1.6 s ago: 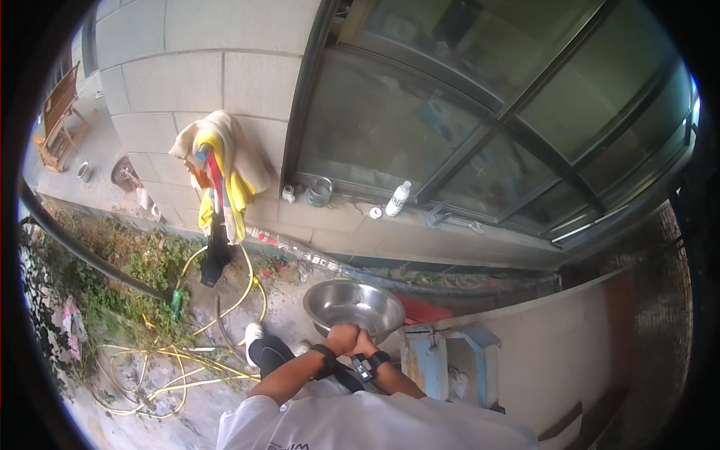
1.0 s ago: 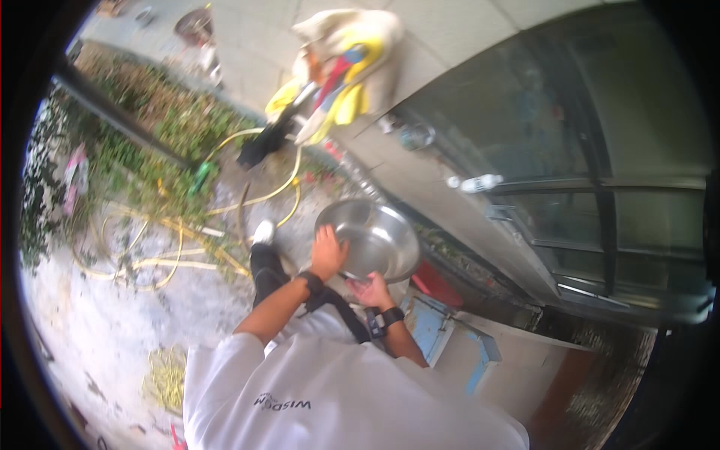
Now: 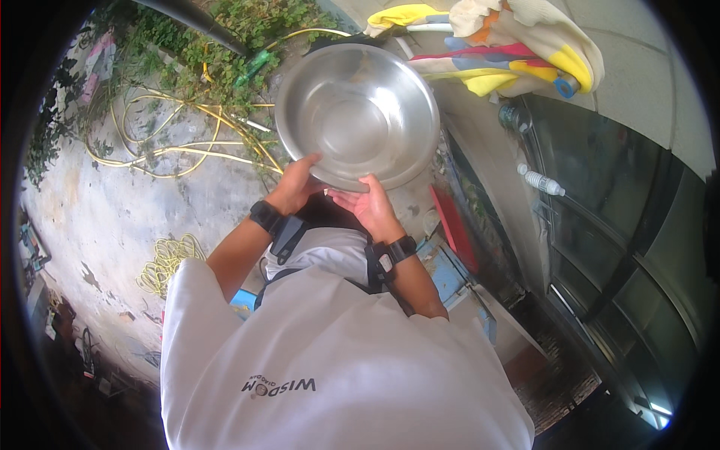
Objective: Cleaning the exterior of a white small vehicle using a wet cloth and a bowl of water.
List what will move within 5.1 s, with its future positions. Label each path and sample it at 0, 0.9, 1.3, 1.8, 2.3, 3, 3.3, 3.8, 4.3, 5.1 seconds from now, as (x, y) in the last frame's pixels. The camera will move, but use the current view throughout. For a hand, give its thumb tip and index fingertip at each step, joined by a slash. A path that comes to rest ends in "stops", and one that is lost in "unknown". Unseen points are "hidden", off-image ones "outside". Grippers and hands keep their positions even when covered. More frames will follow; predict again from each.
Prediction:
stainless steel bowl: (357, 117) (384, 87) (417, 78) (441, 73) (445, 78) (448, 99) (453, 98) (424, 50) (421, 39) (431, 17)
left hand: (319, 152)/(326, 156) (332, 144)/(334, 137) (362, 127)/(366, 123) (389, 100)/(390, 100) (395, 104)/(393, 105) (383, 117)/(386, 117) (391, 116)/(393, 115) (361, 86)/(360, 84) (357, 73)/(355, 67) (360, 25)/(348, 23)
right hand: (363, 177)/(346, 176) (552, 70)/(536, 93) (559, 67)/(559, 86) (551, 74)/(556, 85) (551, 81)/(551, 80) (552, 82)/(552, 86) (549, 79)/(554, 87) (553, 81)/(561, 90) (554, 81)/(563, 91) (549, 74)/(555, 83)

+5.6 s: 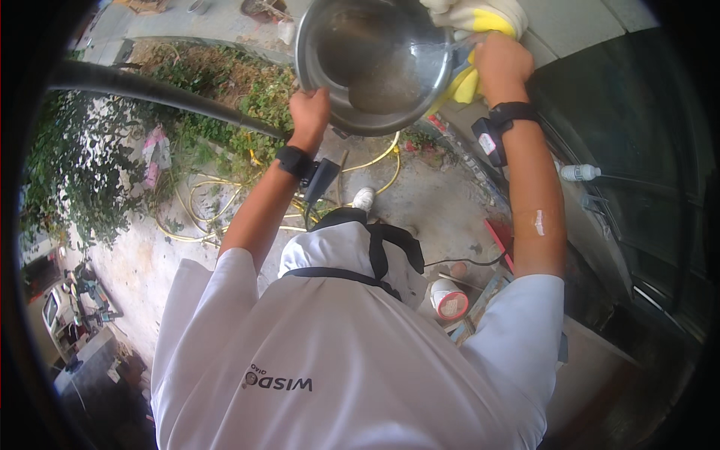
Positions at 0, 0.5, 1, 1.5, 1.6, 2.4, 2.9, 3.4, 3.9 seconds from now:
stainless steel bowl: (375, 61) (397, 104) (318, 98) (277, 92) (269, 104) (239, 169) (262, 159) (280, 147) (271, 159)
blue tap handle: (478, 39) (492, 39) (493, 42) (479, 34) (475, 35) (476, 51) (485, 49) (501, 59) (499, 68)
left hand: (326, 90)/(328, 96) (347, 142)/(350, 142) (289, 151)/(293, 151) (264, 153)/(269, 148) (264, 159)/(267, 156) (245, 220)/(248, 218) (264, 216)/(267, 213) (272, 205)/(276, 204) (267, 213)/(272, 213)
right hand: (487, 46)/(491, 50) (485, 45)/(499, 50) (481, 42)/(494, 55) (462, 25)/(460, 51) (464, 28)/(462, 54) (475, 35)/(471, 56) (478, 36)/(475, 55) (487, 48)/(483, 67) (487, 54)/(481, 73)

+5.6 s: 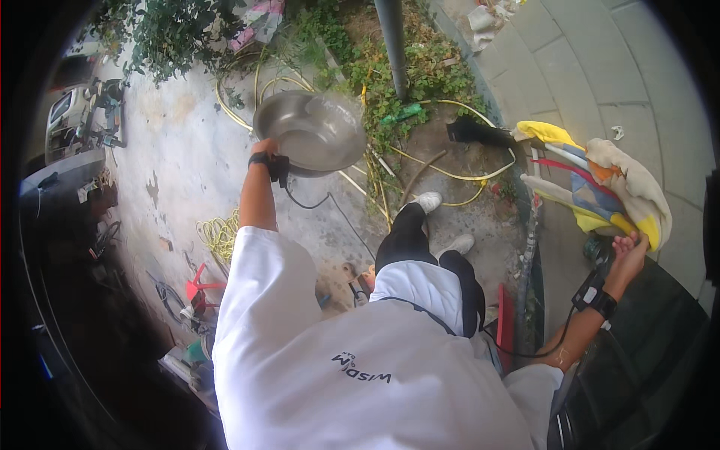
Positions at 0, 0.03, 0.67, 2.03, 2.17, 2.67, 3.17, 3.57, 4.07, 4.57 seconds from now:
stainless steel bowl: (309, 133) (303, 126) (276, 113) (278, 185) (270, 199) (296, 159) (261, 199) (385, 146) (500, 176) (540, 192)
left hand: (275, 152)/(271, 156) (269, 144)/(264, 147) (246, 139)/(250, 142) (247, 184)/(244, 184) (244, 198)/(240, 197) (255, 149)/(253, 153) (254, 174)/(242, 170) (352, 131)/(344, 128) (454, 174)/(452, 180) (484, 193)/(481, 193)
right hand: (643, 231)/(631, 231) (643, 231)/(631, 231) (642, 231)/(631, 231) (643, 226)/(629, 227) (642, 221)/(630, 222) (625, 229)/(612, 226) (521, 311)/(512, 310) (468, 337)/(462, 336) (452, 364)/(448, 358) (534, 314)/(527, 308)

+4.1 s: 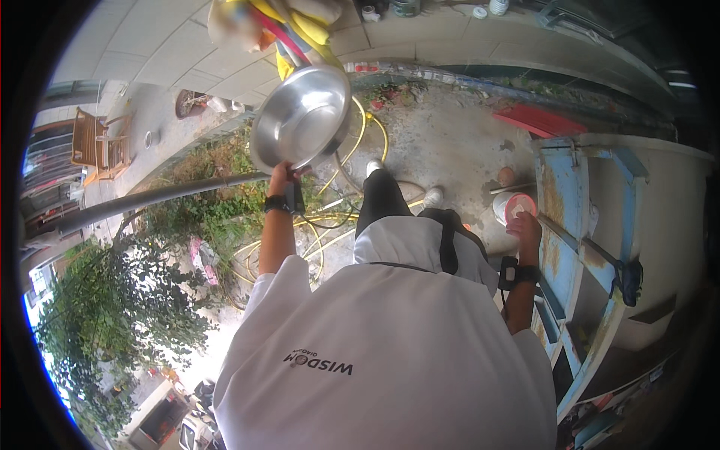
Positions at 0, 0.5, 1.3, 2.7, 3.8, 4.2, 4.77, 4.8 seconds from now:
stainless steel bowl: (302, 119) (281, 96) (261, 123) (256, 55) (255, 56) (256, 56) (266, 53) (265, 54)
left hand: (290, 161)/(296, 163) (271, 150)/(271, 152) (249, 188)/(259, 187) (250, 93)/(259, 94) (248, 91)/(257, 94) (247, 90)/(255, 93) (246, 94)/(252, 95) (245, 95)/(251, 96)
right hand: (524, 211)/(516, 214) (408, 93)/(404, 101) outside outside outside outside outside outside/(239, 8)

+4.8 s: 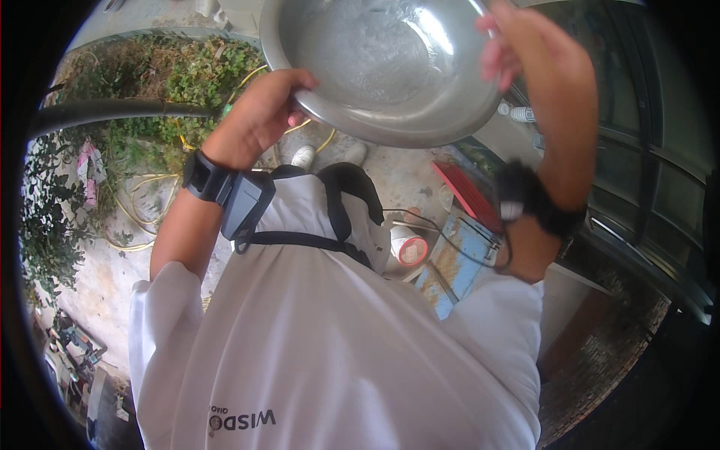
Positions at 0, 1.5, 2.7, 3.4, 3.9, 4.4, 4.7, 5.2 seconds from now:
stainless steel bowl: (382, 54) (383, 34) (392, 40) (401, 49) (392, 40) (374, 45) (376, 44) (380, 45)
dark blue and green cloth: hidden (498, 351) (498, 351) (498, 351) (501, 353) (491, 346) (541, 268) (385, 52)
left hand: (313, 77)/(316, 82) (303, 84)/(292, 97) (330, 94)/(330, 103) (331, 92)/(335, 116) (341, 111)/(335, 98) (346, 118)/(345, 115) (353, 119)/(353, 114) (357, 118)/(360, 123)
right hand: (502, 25)/(481, 35) (366, 121)/(323, 132) (359, 116)/(335, 121) (344, 113)/(322, 127) (514, 334)/(515, 346) (495, 348)/(494, 358) (554, 280)/(553, 275) (420, 45)/(422, 41)

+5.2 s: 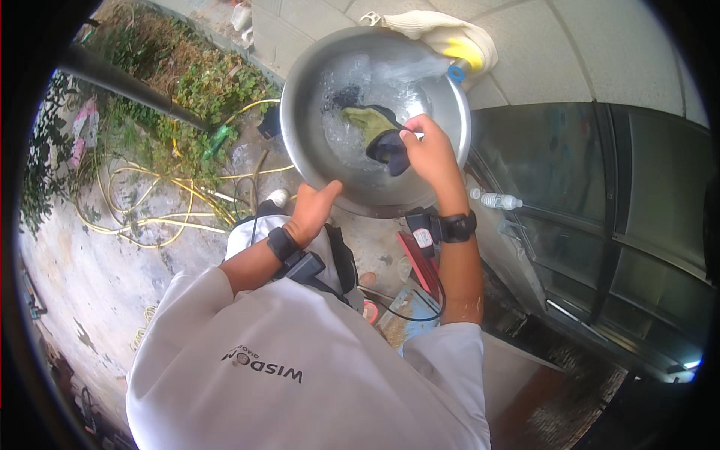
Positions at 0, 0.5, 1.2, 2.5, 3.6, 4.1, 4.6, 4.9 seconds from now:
dark blue and green cloth: (377, 132) (365, 132) (366, 117) (350, 136) (381, 132) (376, 114) (357, 107) (357, 112)
right hand: (409, 130)/(412, 126) (397, 143)/(398, 142) (405, 213)/(395, 212) (360, 215)/(356, 224) (412, 196)/(398, 202) (472, 108)/(459, 110) (454, 67)/(470, 86) (451, 65)/(467, 85)

